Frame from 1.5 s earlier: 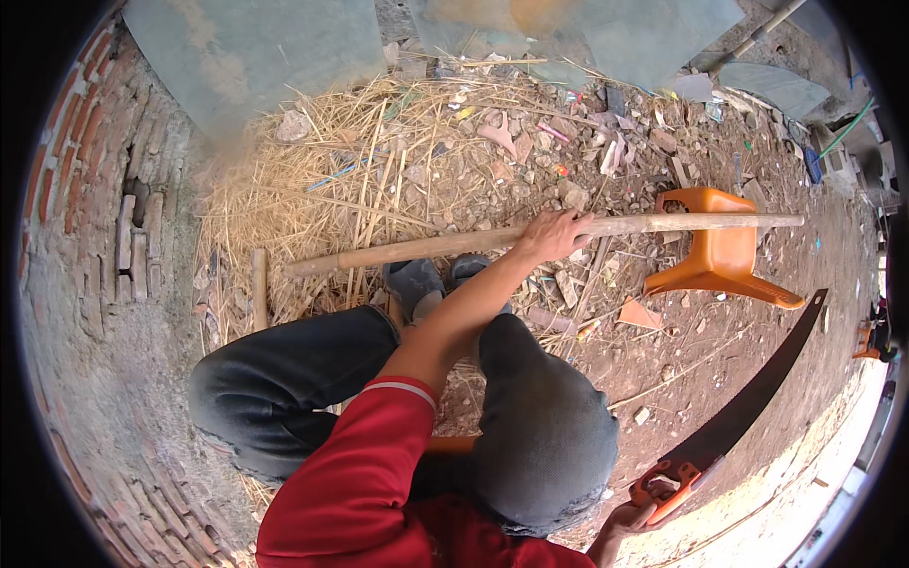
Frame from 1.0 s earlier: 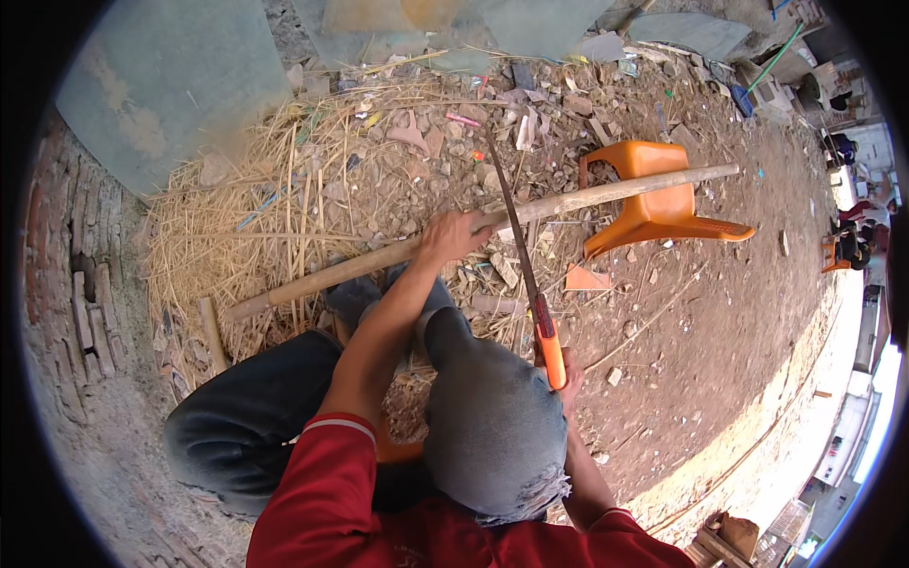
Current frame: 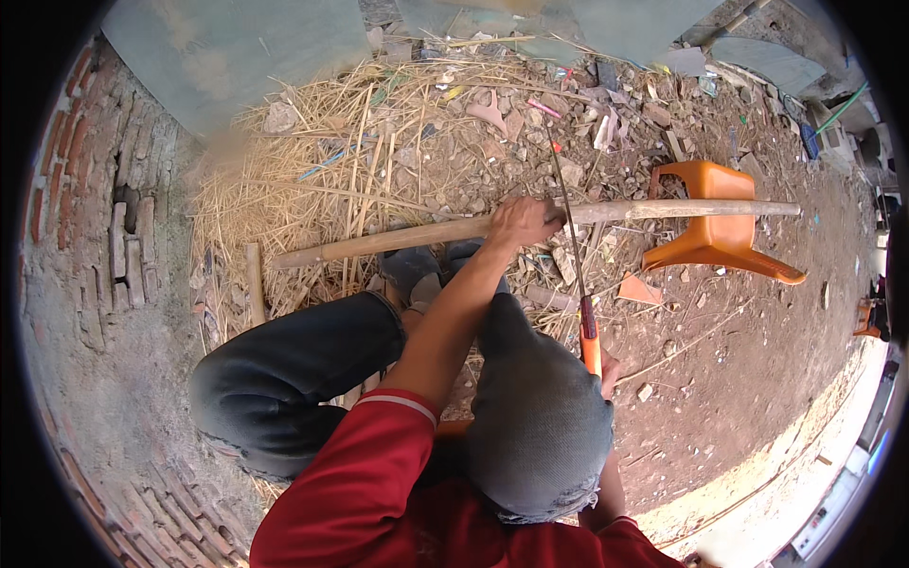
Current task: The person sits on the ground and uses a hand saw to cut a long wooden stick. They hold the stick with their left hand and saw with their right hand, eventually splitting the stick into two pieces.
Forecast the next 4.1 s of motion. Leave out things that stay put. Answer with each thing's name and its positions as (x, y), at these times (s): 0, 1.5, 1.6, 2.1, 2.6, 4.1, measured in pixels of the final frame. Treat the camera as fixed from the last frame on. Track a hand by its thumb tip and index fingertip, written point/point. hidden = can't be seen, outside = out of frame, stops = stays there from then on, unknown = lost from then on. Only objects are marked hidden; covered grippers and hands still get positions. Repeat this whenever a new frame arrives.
left hand: (559, 224)/(547, 211) (562, 227)/(549, 216) (563, 227)/(548, 216) (557, 224)/(546, 213) (559, 225)/(545, 212) (530, 229)/(529, 223)

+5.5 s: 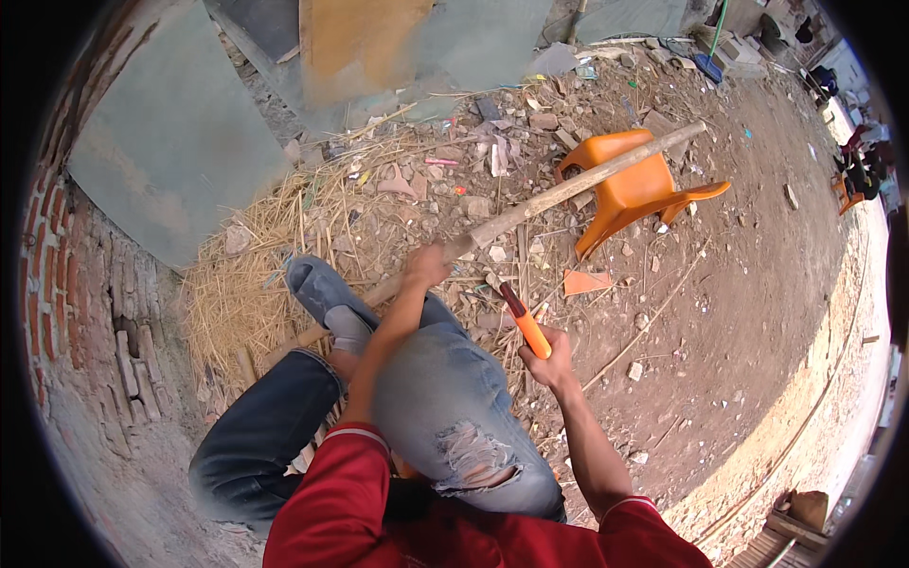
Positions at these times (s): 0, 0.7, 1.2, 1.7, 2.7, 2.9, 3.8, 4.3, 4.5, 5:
hand saw with orange handle: (506, 290) (496, 294) (494, 281) (519, 331) (474, 239) (527, 357) (482, 268) (505, 298) stops
long wooden stick: (480, 236) (470, 245) (471, 243) (468, 245) (481, 245) (479, 247) (482, 266) (473, 244) (473, 245) (458, 244)
left hand: (446, 267)/(437, 248) (443, 263)/(441, 257) (443, 264)/(441, 260) (442, 264)/(442, 264) (441, 264)/(441, 260) (442, 270)/(441, 266) (452, 286)/(450, 285) (443, 267)/(442, 265) (449, 270)/(446, 261) (433, 239)/(428, 218)
right hand: (521, 345)/(526, 340) (511, 356)/(522, 355) (521, 354)/(528, 359) (546, 416)/(553, 429) (494, 302)/(503, 311) (535, 416)/(539, 425) (496, 317)/(504, 325) (529, 378)/(538, 387) (531, 384)/(539, 394) (543, 380)/(551, 390)

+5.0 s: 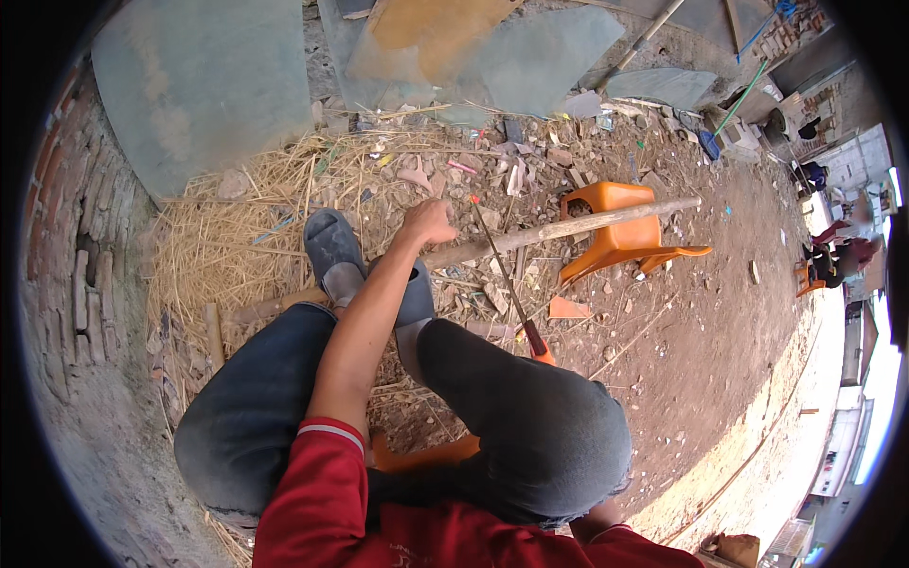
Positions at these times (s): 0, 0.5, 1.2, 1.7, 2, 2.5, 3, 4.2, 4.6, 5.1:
hand saw with orange handle: (520, 308) (514, 324) (525, 359) (514, 303) (510, 314) (522, 289) (516, 328) (558, 199) (515, 296) (514, 328)
long wooden stick: (472, 250) (481, 252) (479, 251) (484, 246) (484, 269) (478, 272) (485, 266) (478, 244) (480, 249) (482, 262)
left hand: (451, 238)/(448, 217) (455, 274)/(446, 258) (445, 266)/(442, 261) (443, 266)/(438, 258) (446, 281)/(444, 277) (449, 284)/(447, 279) (448, 282)/(444, 278) (447, 264)/(442, 252) (447, 269)/(441, 258) (450, 280)/(444, 269)
right hand: (541, 388)/(546, 398) (521, 393)/(527, 403) (528, 411)/(530, 418) (527, 378)/(530, 387) (513, 367)/(517, 375) (546, 346)/(542, 346) (521, 383)/(523, 388) (569, 284)/(570, 293) (526, 357)/(527, 365) (518, 387)/(519, 394)

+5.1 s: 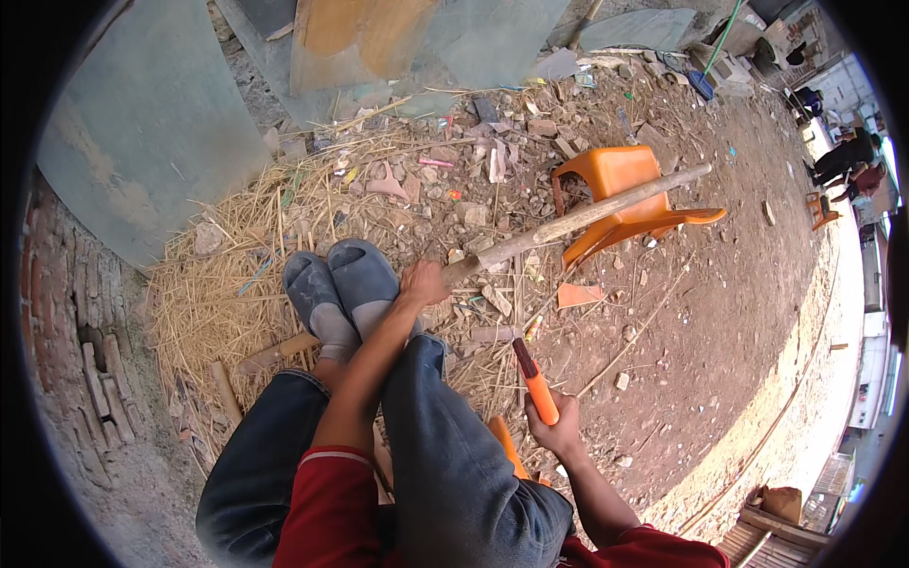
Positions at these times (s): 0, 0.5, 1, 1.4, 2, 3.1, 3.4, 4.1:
hand saw with orange handle: (517, 338) (513, 304) (517, 247) (506, 312) (514, 327) (517, 257) (510, 305) (482, 267)
right hand: (530, 402)/(532, 409) (545, 358)/(544, 364) (548, 324)/(549, 318) (530, 384)/(532, 385) (528, 394)/(531, 391) (550, 332)/(547, 335) (539, 370)/(544, 380) (511, 335)/(517, 343)

